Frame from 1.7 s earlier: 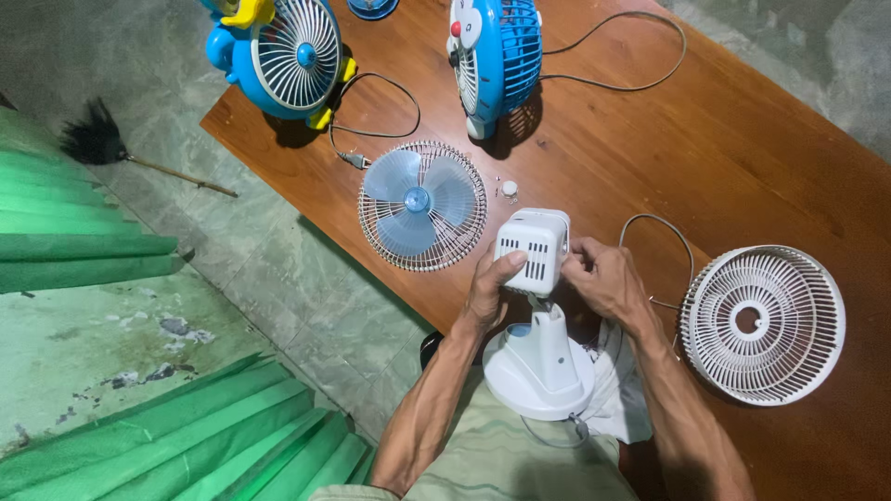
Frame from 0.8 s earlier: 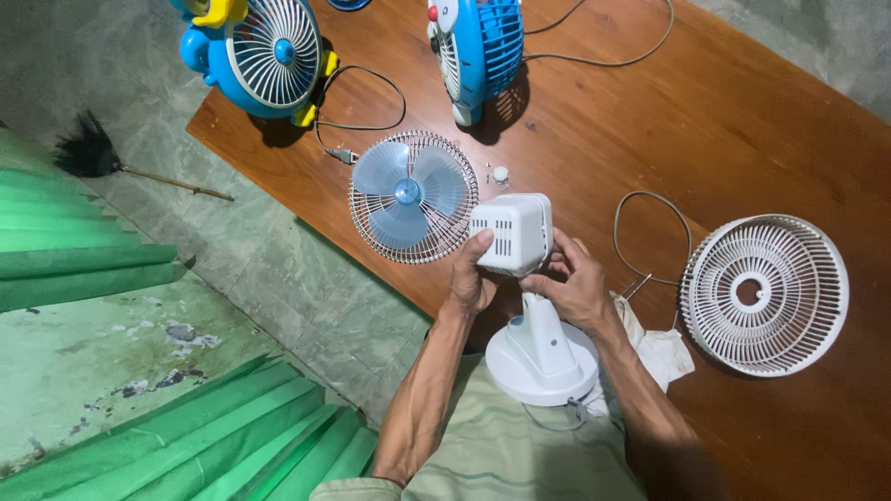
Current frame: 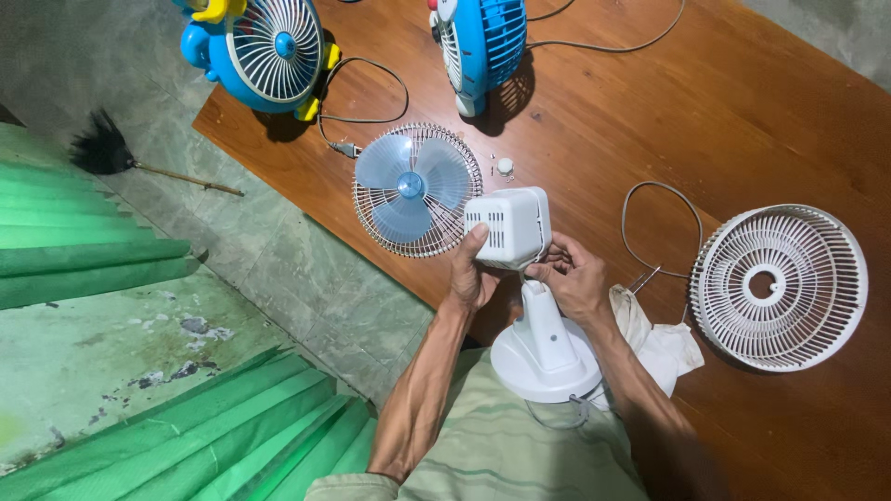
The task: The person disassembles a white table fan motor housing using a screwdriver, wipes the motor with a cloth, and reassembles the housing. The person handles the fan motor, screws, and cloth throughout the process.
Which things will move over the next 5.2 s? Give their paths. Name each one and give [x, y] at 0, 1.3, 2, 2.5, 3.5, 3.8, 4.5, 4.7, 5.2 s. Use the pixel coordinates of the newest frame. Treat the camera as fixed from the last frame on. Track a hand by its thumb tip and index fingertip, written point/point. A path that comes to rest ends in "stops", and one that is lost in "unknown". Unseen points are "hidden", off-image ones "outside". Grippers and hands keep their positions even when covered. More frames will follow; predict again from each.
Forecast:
white table fan body with motor housing and base: [533, 292] [541, 238] [539, 234] [541, 238] [533, 274] [526, 270] [531, 269] [539, 272] [550, 244]
left hand: [478, 228]/[506, 210] [533, 255]/[510, 174] [519, 221]/[534, 179] [521, 216]/[532, 177] [503, 181]/[532, 189] [481, 178]/[521, 184] [478, 181]/[517, 169] [492, 190]/[521, 178] [540, 218]/[538, 185]
right hand: [529, 269]/[542, 234] [546, 286]/[570, 186] [524, 248]/[563, 188] [526, 245]/[554, 199] [559, 253]/[536, 224] [574, 239]/[539, 224] [539, 248]/[538, 219] [535, 240]/[536, 220] [551, 249]/[551, 216]

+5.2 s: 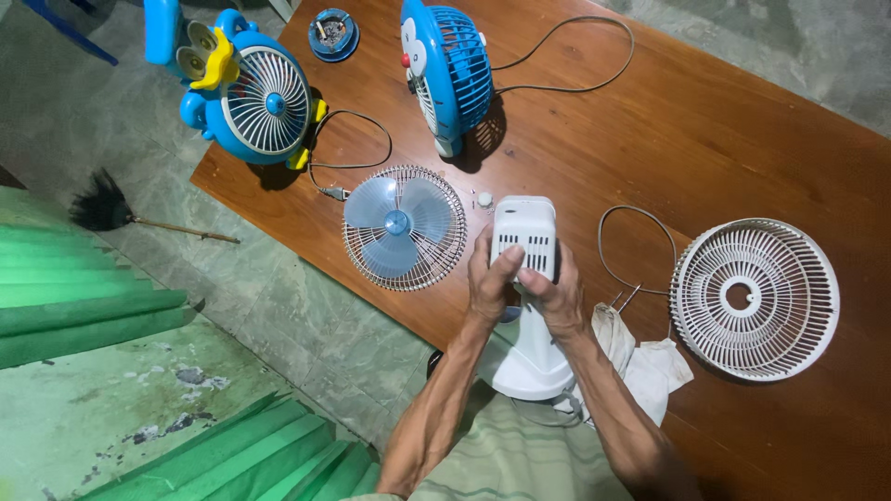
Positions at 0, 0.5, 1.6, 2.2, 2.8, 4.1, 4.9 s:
white table fan body with motor housing and base: [528, 271] [558, 279] [552, 261] [574, 261] [564, 290] [543, 250] [529, 250]
left hand: [515, 247]/[513, 218] [574, 299]/[523, 231] [602, 275]/[513, 236] [609, 316]/[518, 231] [553, 299]/[531, 233] [556, 301]/[512, 212] [543, 313]/[500, 216]
right hand: [528, 275]/[528, 245] [629, 257]/[592, 223] [606, 274]/[582, 216] [638, 240]/[590, 206] [636, 230]/[583, 206] [575, 276]/[555, 230] [535, 314]/[543, 216]

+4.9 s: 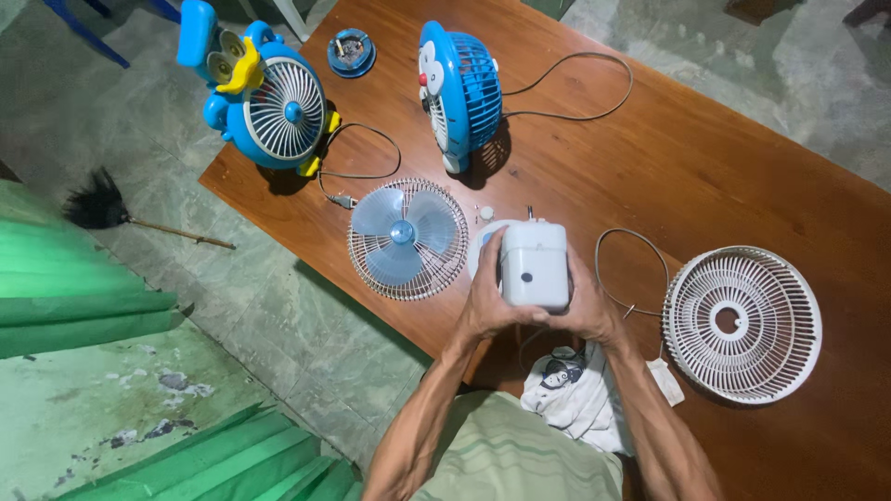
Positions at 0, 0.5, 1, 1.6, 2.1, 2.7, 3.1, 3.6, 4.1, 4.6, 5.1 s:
white table fan body with motor housing and base: [530, 264] [534, 268] [530, 271] [533, 268] [524, 257] [524, 257] [524, 257] [524, 257] [524, 257] [512, 264] [527, 291]
white cloth with dark print: [578, 394] [578, 394] [578, 394] [578, 394] [578, 394] [602, 391] [622, 403] [638, 403] [625, 420] [668, 437] [674, 419]
left hand: [545, 320]/[506, 227] [555, 289]/[510, 228] [488, 277]/[494, 230] [497, 282]/[499, 241] [434, 302]/[456, 266] [591, 381]/[585, 361] [627, 384]/[608, 375] [636, 392]/[623, 381] [571, 307]/[520, 274] [559, 263]/[480, 233] [562, 322]/[511, 262]
right hand: [537, 321]/[547, 230] [543, 317]/[562, 219] [568, 294]/[567, 222] [603, 288]/[565, 243] [725, 303]/[641, 253] [608, 366]/[630, 351] [623, 366]/[629, 364] [647, 357]/[634, 351] [654, 364]/[638, 345] [719, 364]/[694, 339] [710, 354]/[696, 327]

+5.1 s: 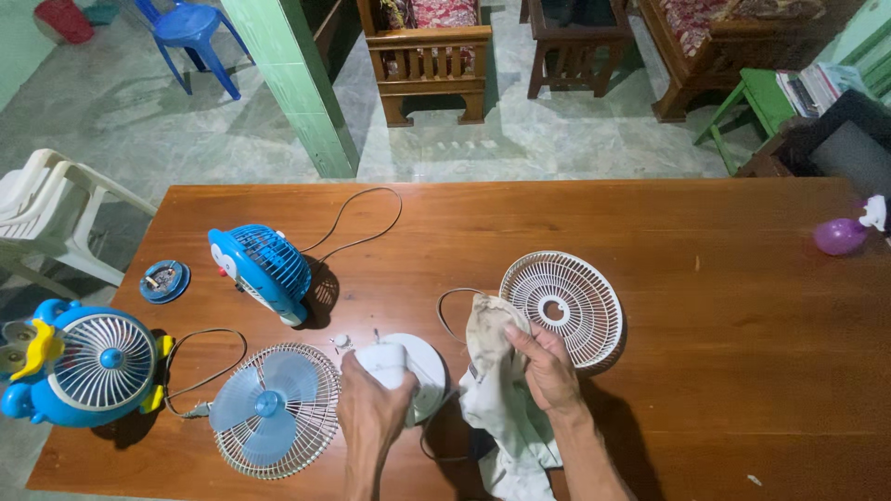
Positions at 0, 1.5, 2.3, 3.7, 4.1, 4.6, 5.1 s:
white table fan body with motor housing and base: [393, 369] [397, 439] [411, 416] [425, 387] [420, 396] stops
white cloth with dark print: [501, 394] [483, 382] [478, 403] [466, 397] [474, 393] [463, 399] [466, 402]
left hand: [409, 374]/[350, 350] [391, 499]/[337, 448] [405, 490]/[343, 458] [409, 490]/[356, 451] [408, 489]/[350, 452] stops
right hand: [512, 331]/[497, 318] [404, 433]/[401, 432] [425, 474]/[402, 451] [369, 445]/[368, 438] [391, 437]/[392, 432] [396, 445]/[390, 438] [404, 437]/[395, 431]

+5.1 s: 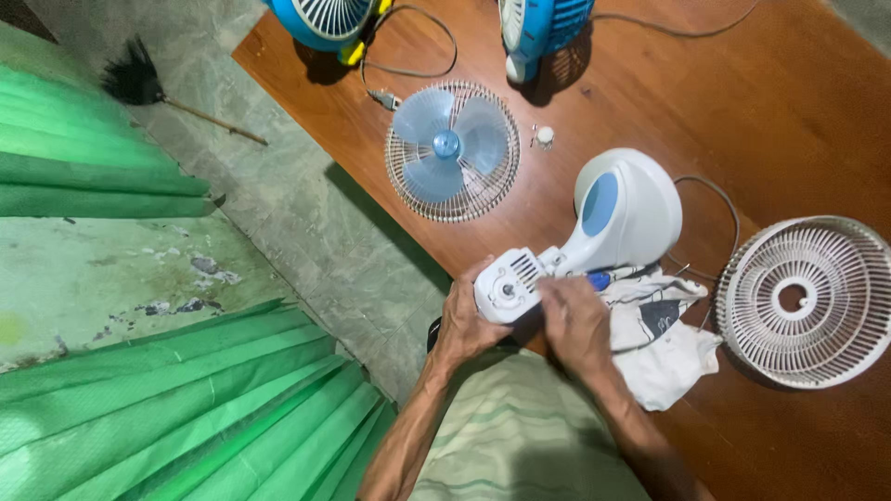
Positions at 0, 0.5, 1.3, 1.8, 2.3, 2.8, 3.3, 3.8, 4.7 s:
white table fan body with motor housing and base: [564, 257] [566, 248] [565, 245] [559, 228] [559, 228] [555, 219] [550, 222] [556, 223] [627, 197]
white cloth with dark print: [651, 327] [654, 330] [655, 324] [659, 325] [659, 327] [665, 320] [665, 329] [669, 327] [632, 324]
left hand: [512, 318]/[485, 258] [511, 320]/[484, 258] [519, 308]/[483, 249] [519, 286]/[477, 246] [515, 279]/[476, 245] [510, 276]/[473, 247] [502, 272]/[472, 246] [511, 271]/[477, 246] [620, 183]/[633, 180]
right hand: [548, 291]/[544, 280] [576, 262]/[576, 252] [532, 276]/[532, 270] [540, 259]/[545, 257] [534, 258]/[537, 255] [551, 247]/[549, 233] [577, 268]/[576, 257] [544, 265]/[536, 249] [664, 203]/[664, 188]

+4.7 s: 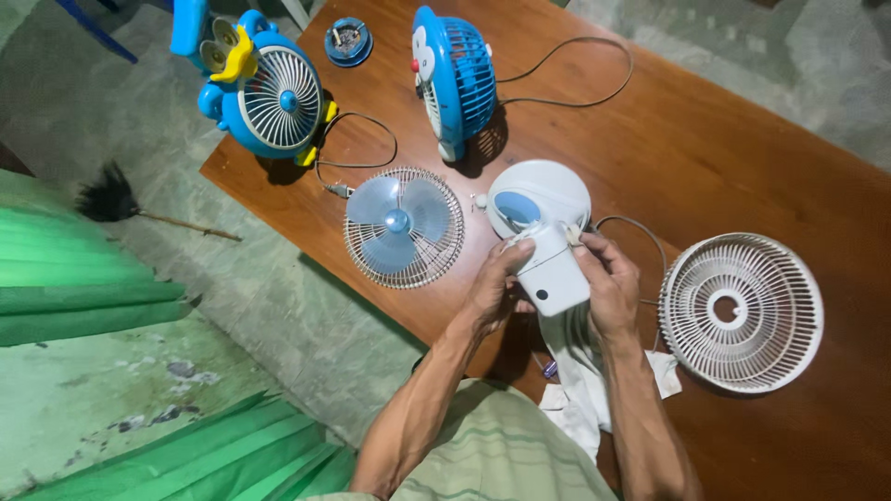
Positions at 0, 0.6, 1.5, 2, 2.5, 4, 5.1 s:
white table fan body with motor housing and base: [546, 250] [551, 257] [551, 271] stops
white cloth with dark print: [578, 362] [579, 344] [588, 322] [588, 331] [600, 341] [601, 364] [579, 383]
left hand: [528, 242]/[545, 236] [553, 232]/[570, 257] [528, 239]/[544, 254] [528, 259]/[517, 264] [529, 292]/[515, 284] [562, 357]/[561, 353] [511, 322]/[509, 311]
right hand: [578, 250]/[576, 237] [600, 241]/[600, 230] [642, 279]/[637, 268] [627, 302]/[620, 293] [636, 320]/[622, 311] [602, 346]/[593, 332] [584, 383]/[576, 372]

